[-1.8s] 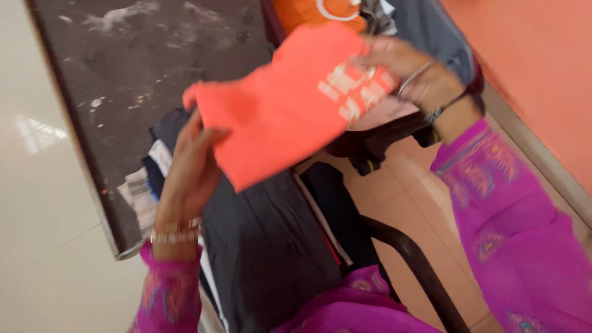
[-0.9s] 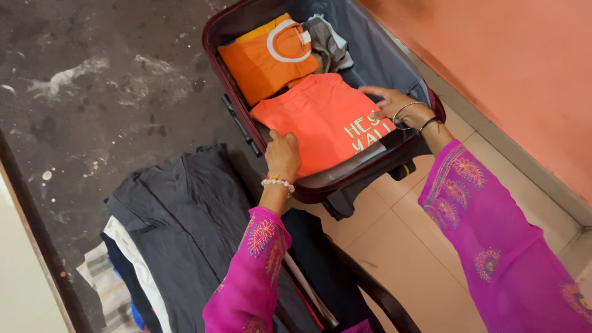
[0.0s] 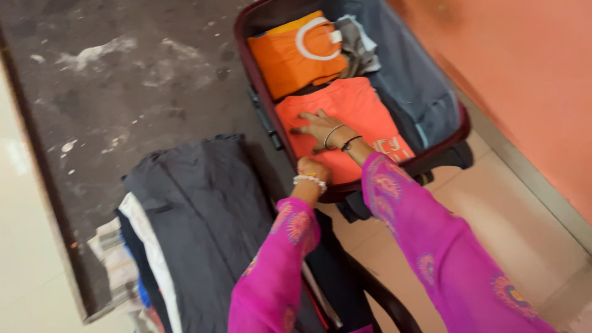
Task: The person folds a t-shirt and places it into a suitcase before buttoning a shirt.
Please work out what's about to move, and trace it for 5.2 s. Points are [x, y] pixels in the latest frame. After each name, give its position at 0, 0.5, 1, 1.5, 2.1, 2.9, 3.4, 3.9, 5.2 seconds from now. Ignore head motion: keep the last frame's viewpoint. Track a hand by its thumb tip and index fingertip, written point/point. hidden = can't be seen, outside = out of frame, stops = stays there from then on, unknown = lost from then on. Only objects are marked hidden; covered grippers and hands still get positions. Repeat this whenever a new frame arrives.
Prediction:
dark grey t-shirt: [204, 231] [204, 231] [204, 231] [204, 231] [233, 275] [212, 284] [219, 294] [216, 319] [119, 213]
left hand: [322, 173]/[318, 174] [335, 209]/[332, 180] [276, 323]/[247, 299] [264, 322]/[243, 298] [244, 316]/[223, 303] outside/[236, 332] [201, 262]/[191, 250] outside/[154, 311] outside
right hand: [318, 153]/[294, 132] [364, 160]/[352, 140] [360, 148]/[365, 140] [249, 286]/[253, 257] [283, 235]/[285, 232] [231, 311]/[232, 279] outside [389, 319]/[374, 296] [283, 132]/[252, 127]

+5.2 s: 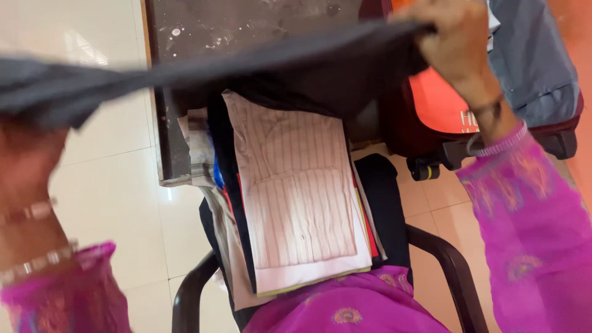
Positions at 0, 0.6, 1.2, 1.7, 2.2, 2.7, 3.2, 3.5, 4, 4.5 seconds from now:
dark grey t-shirt: [268, 65] [255, 167] [228, 52] [213, 51] [240, 163] [236, 129] [231, 124] [240, 126] stops
left hand: [23, 60]/[43, 39] [113, 251]/[127, 238] outside outside/[18, 56] [125, 261]/[126, 260] [123, 192]/[130, 193] [172, 209]/[182, 209] [148, 210]/[142, 209] [115, 207]/[107, 202] [141, 208]/[134, 203]
right hand: [422, 46]/[401, 29] [400, 201]/[385, 195] [375, 7]/outside [417, 25]/[393, 23] [392, 178]/[371, 173] [351, 102]/[351, 94] [348, 149]/[343, 123] [364, 142]/[356, 134] [377, 146]/[365, 136] [356, 134]/[354, 137]

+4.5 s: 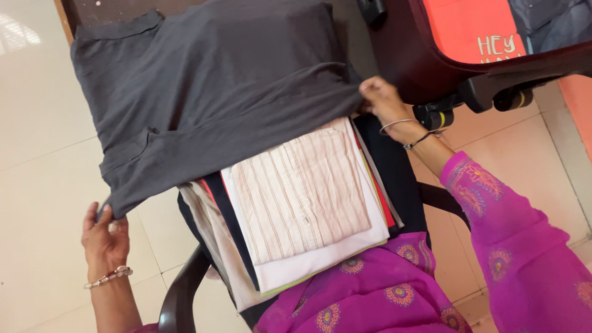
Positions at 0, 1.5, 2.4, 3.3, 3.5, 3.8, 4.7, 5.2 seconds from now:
dark grey t-shirt: [217, 88] [208, 100] [206, 77] [208, 80] [213, 82] [219, 89] [253, 120] [257, 128]
left hand: [104, 209]/[94, 204] [93, 184]/[83, 173] [92, 168]/[107, 153] [119, 198]/[134, 159] [66, 216]/[99, 165] [28, 237]/[74, 183] [142, 108]/[153, 89] [153, 96]/[142, 76]
right hand: [362, 90]/[359, 93] [343, 79]/[337, 61] [340, 42]/[340, 30] [360, 89]/[331, 70] [380, 83]/[347, 64] [429, 67]/[381, 49] [314, 19]/[302, 0] [306, 17]/[301, 4]

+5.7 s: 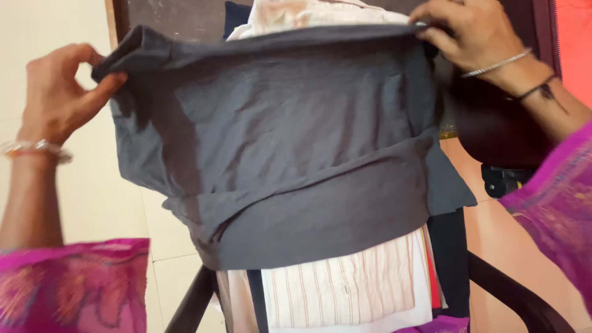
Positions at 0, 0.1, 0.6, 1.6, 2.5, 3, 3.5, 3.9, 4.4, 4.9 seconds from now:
dark grey t-shirt: [287, 148] [288, 154] [296, 176] [287, 194] [288, 177] [293, 173] [299, 160] [319, 160] [313, 161] [313, 155]
left hand: [120, 82]/[107, 77] [117, 114]/[105, 109] [151, 214]/[168, 198] [139, 203]/[137, 190] [120, 182]/[105, 171] [87, 186]/[77, 189] [87, 168]/[74, 170] [217, 167]/[213, 155] [271, 149]/[270, 135] [273, 148]/[274, 134]
right hand: [425, 36]/[419, 25] [439, 55]/[428, 36] [420, 142]/[417, 126] [204, 173]/[206, 158] [335, 91]/[330, 88] [404, 89]/[405, 85] [413, 80]/[411, 76] [409, 126]/[410, 109] [419, 107]/[413, 99] [409, 75]/[410, 78]

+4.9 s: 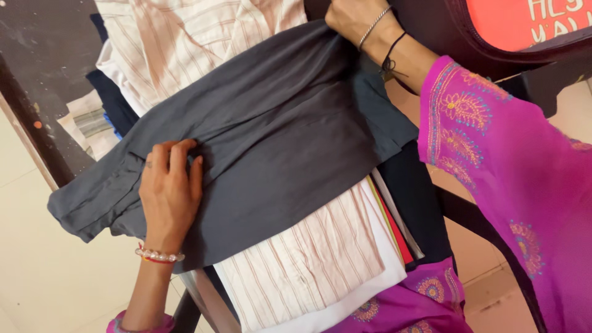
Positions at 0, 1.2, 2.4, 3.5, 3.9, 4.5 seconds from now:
dark grey t-shirt: [259, 143] [216, 169] [250, 155] [240, 128] [249, 136] [200, 174]
left hand: [198, 157]/[191, 143] [20, 236]/[33, 221] [160, 213]/[163, 200] [351, 74]/[334, 60] [385, 81]/[353, 48] [169, 236]/[168, 189]
right hand: [343, 13]/[346, 17] [351, 35]/[342, 29] [380, 117]/[372, 110] [382, 142]/[392, 118] [399, 85]/[389, 71] [201, 309]/[174, 264]

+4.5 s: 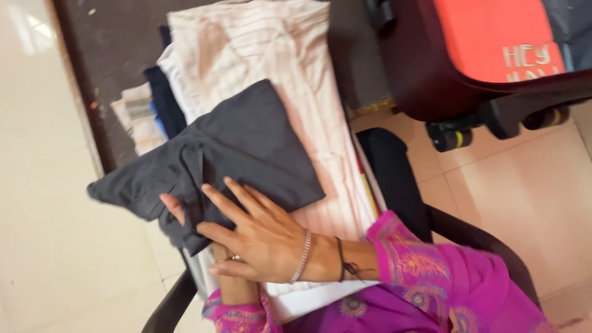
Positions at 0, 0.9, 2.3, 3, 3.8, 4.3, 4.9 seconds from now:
dark grey t-shirt: [231, 162] [217, 175] [221, 170] [218, 172] [205, 181] [338, 192] [275, 199]
left hand: [198, 209]/[200, 175] [188, 163]/[186, 164] [173, 139]/[162, 141] [157, 147]/[154, 141] [269, 109]/[254, 121] [389, 10]/[364, 28] [356, 108]/[359, 107]
right hand: [216, 271]/[201, 228] [239, 251]/[228, 239] [236, 246]/[226, 234] [231, 247]/[219, 231] [283, 204]/[290, 180] [436, 238]/[435, 179] [344, 258]/[362, 242]

